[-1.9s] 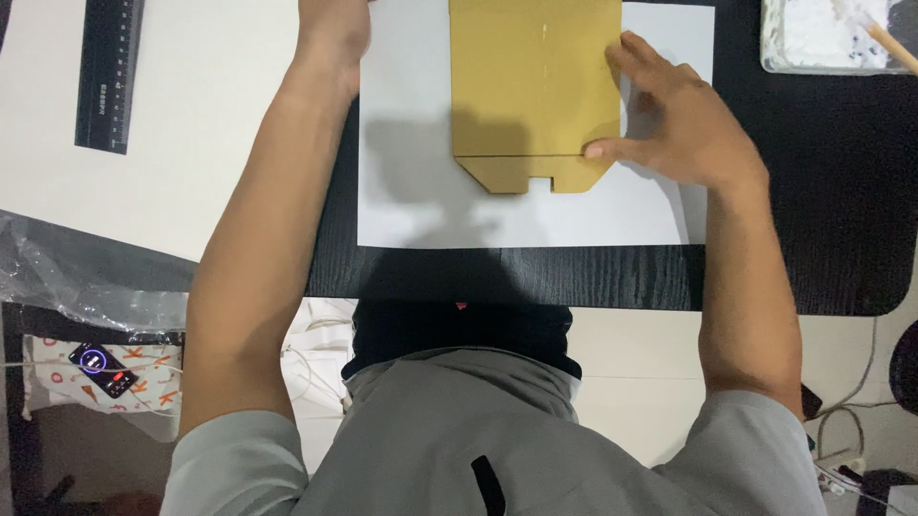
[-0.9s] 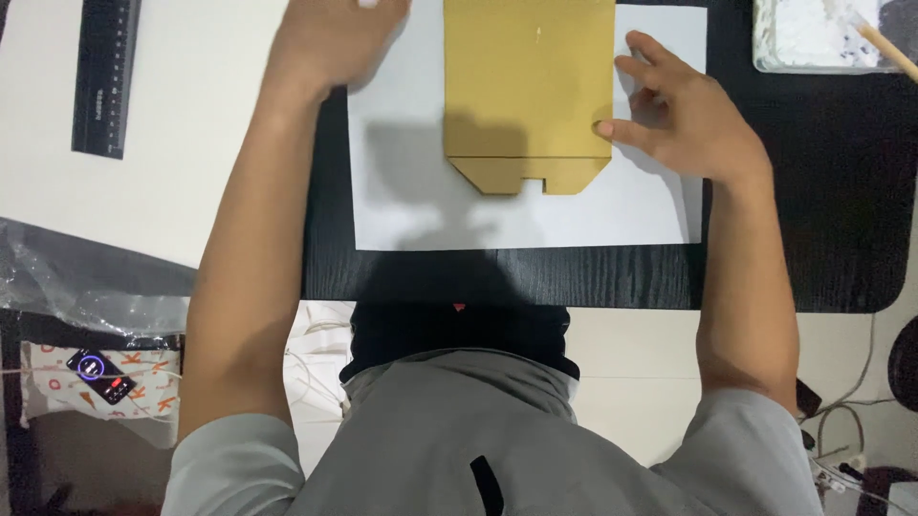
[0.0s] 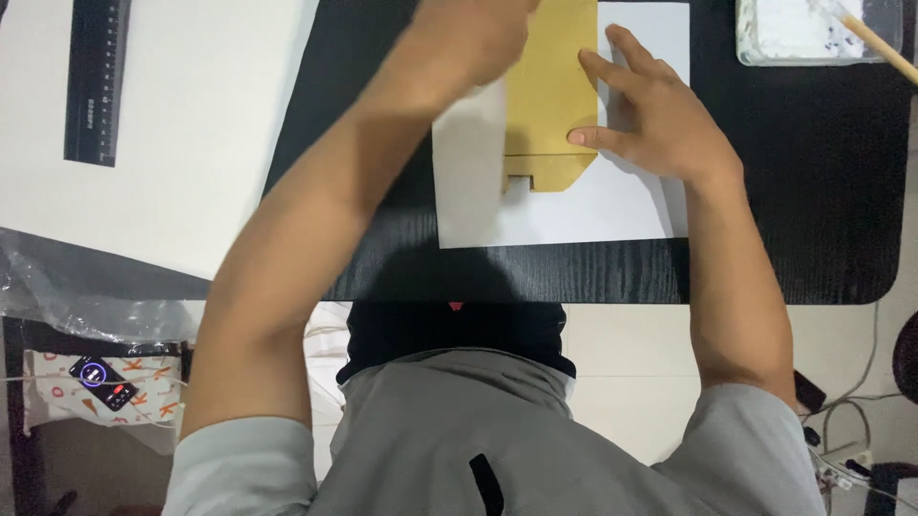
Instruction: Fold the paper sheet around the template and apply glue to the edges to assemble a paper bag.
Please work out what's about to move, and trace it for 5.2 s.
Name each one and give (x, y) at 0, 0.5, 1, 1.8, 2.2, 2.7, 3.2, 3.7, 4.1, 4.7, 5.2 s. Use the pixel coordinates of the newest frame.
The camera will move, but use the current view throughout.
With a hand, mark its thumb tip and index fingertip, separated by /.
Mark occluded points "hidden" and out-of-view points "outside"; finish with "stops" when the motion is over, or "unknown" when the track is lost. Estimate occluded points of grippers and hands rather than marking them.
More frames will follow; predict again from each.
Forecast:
white paper sheet: (531, 209) (508, 177) (506, 160) (506, 153) (506, 147) (514, 122) (515, 124) (513, 116) (505, 116) (498, 118) (492, 90)
yellow-brown cardboard template: (545, 79) (567, 72) (556, 57) (527, 60) (527, 60) (527, 60) (527, 60) (527, 60) (527, 60) (527, 60) (540, 49)
left hand: (467, 38)/(463, 36) (482, 96)/(507, 74) (510, 115)/(526, 71) (504, 114)/(519, 56) (503, 119)/(517, 62) (505, 118)/(518, 43) (504, 116)/(512, 56) (477, 41)/outside (457, 15)/outside (488, 22)/outside (574, 253)/(523, 197)
right hand: (573, 141)/(583, 56) (577, 146)/(585, 58) (578, 140)/(588, 53) (661, 91)/(713, 60) (591, 78)/(576, 58) (520, 111)/(533, 116) (518, 116)/(517, 75) (630, 46)/outside (564, 169)/(544, 154) (602, 131)/(619, 86) (585, 142)/(583, 119)

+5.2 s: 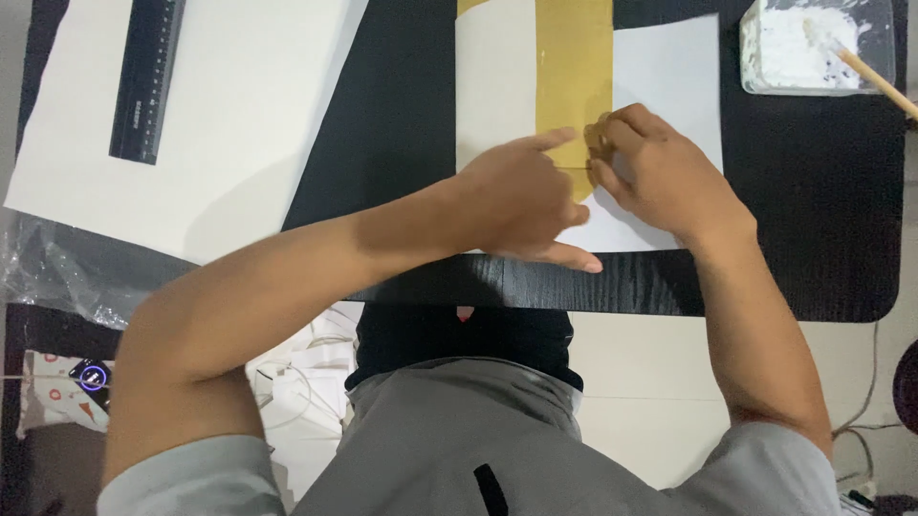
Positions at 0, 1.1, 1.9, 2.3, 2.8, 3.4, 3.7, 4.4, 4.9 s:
white paper sheet: (514, 115) (525, 208) (529, 221) stops
yellow-brown cardboard template: (567, 79) (529, 70) (533, 95) stops
left hand: (589, 269)/(539, 216) (449, 133)/(455, 78) (451, 175)/(461, 119) (456, 183)/(458, 96) (456, 182)/(463, 94) (457, 174)/(468, 96) (456, 176)/(460, 94) stops
right hand: (599, 166)/(597, 144) (591, 188)/(605, 90) (616, 164)/(611, 117) (617, 175)/(615, 111) (614, 192)/(610, 107) (614, 187)/(611, 103) stops

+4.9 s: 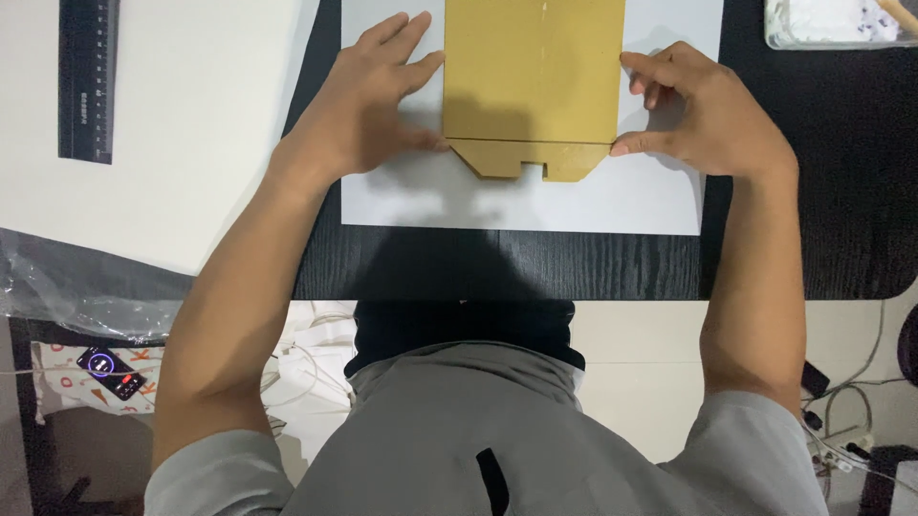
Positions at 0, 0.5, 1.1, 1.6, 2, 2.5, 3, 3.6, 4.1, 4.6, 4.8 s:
white paper sheet: (526, 204) (526, 204) (526, 204) (526, 204) (526, 204) (526, 204) (526, 204) (539, 201) (518, 172) (529, 144) (536, 134)
yellow-brown cardboard template: (532, 64) (531, 64) (535, 64) (534, 63) (533, 62) (534, 63) (536, 62) (535, 52) (585, 51) (593, 58) (596, 56)
left hand: (441, 151)/(446, 57) (441, 147)/(446, 59) (443, 145)/(442, 59) (442, 148)/(443, 58) (444, 146)/(445, 58) (443, 152)/(443, 57) (417, 79)/outside (388, 28)/(362, 36) (514, 55)/(529, 38) (507, 60)/(525, 37) (515, 80)/(539, 43)
right hand: (621, 158)/(618, 65) (621, 156)/(618, 65) (625, 155)/(621, 65) (623, 154)/(621, 65) (623, 154)/(618, 66) (623, 155)/(623, 52) (604, 126)/(605, 65) (603, 118)/(604, 56) (610, 119)/(610, 56) (617, 119)/(615, 59) (619, 121)/(616, 60)

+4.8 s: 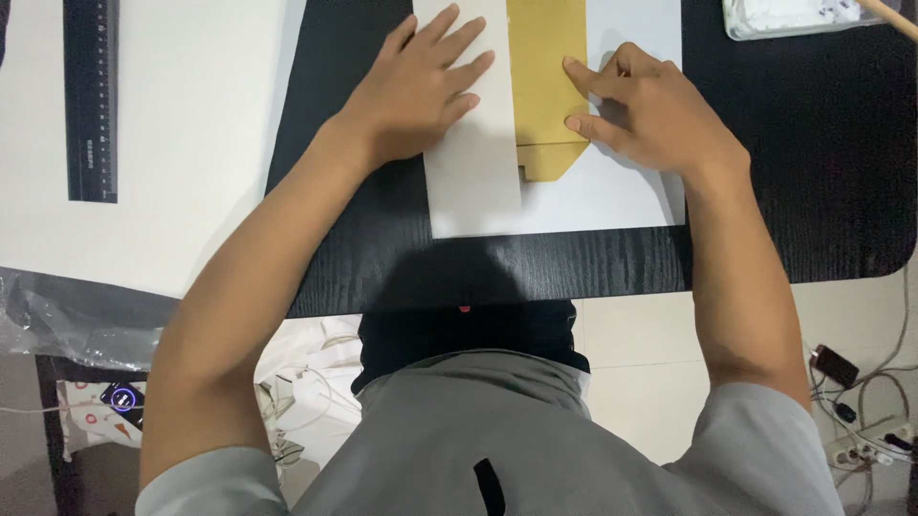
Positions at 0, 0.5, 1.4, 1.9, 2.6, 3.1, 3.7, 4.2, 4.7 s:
white paper sheet: (498, 143) (499, 137) (502, 133) (505, 125) (504, 123) (503, 108) stops
right hand: (573, 124)/(564, 68) (608, 74)/outside (659, 66)/(687, 47) (568, 54)/(573, 73) (490, 105)/(500, 23) (526, 72)/(509, 35) (532, 73)/(510, 44) (565, 59)/(555, 4) (544, 72)/(553, 11)

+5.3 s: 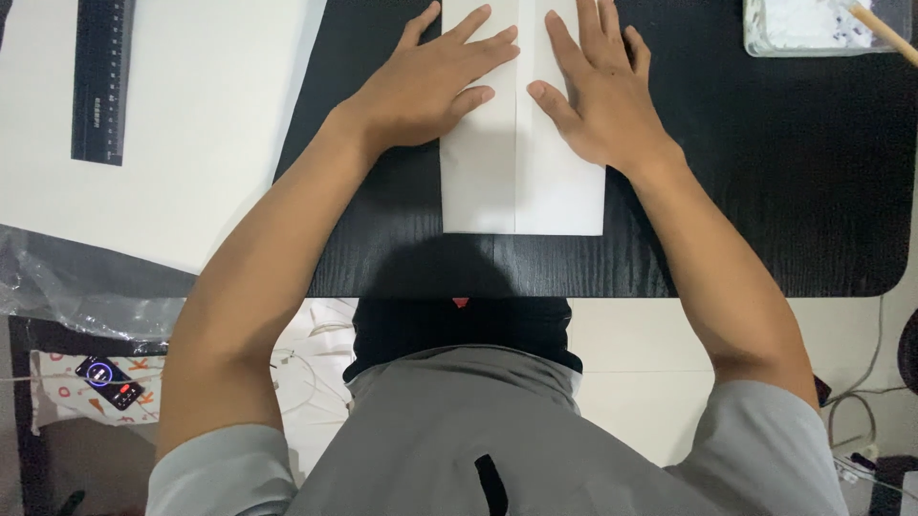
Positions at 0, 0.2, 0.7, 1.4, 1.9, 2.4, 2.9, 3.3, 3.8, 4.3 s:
left hand: (489, 88)/(516, 49) (485, 86)/(517, 45) (492, 91)/(514, 56) (422, 188)/(448, 162) (428, 180)/(451, 163) (427, 264)/(436, 254) (496, 65)/(519, 47) (501, 71)/(534, 70) (493, 76)/(531, 64) (481, 84)/(524, 71)
right hand: (536, 86)/(548, 16) (537, 85)/(530, 22) (510, 85)/(516, 16) (508, 87)/(512, 16) (508, 92)/(509, 18) (509, 89)/(511, 15) (512, 84)/(518, 15) (537, 77)/(542, 6) (558, 167)/(600, 93) (595, 268)/(619, 206)

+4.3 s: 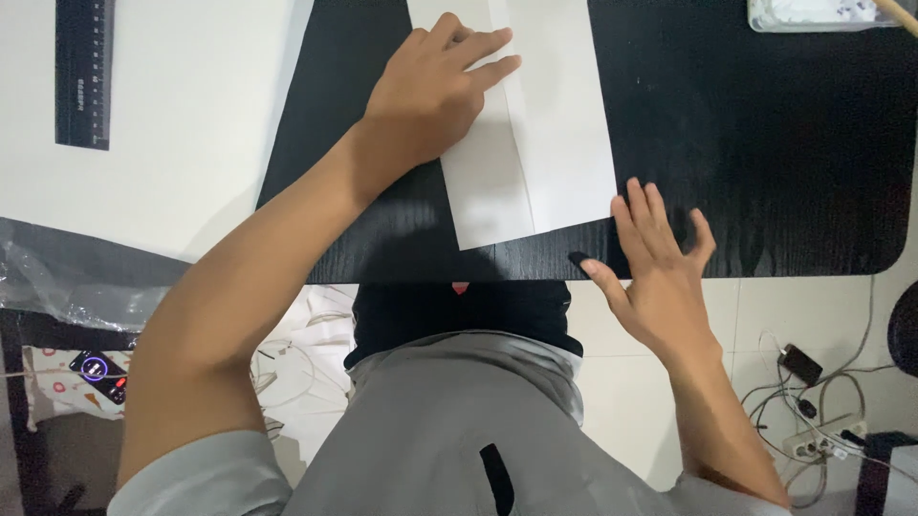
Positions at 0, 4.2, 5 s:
white paper sheet: (516, 112) (526, 204) (526, 205)
wooden glue brush: (898, 13) (836, 0) (796, 15)
left hand: (470, 72)/(514, 58) (553, 114)/(521, 44) (548, 120)/(540, 27)
right hand: (588, 262)/(613, 199) outside outside/(663, 12)

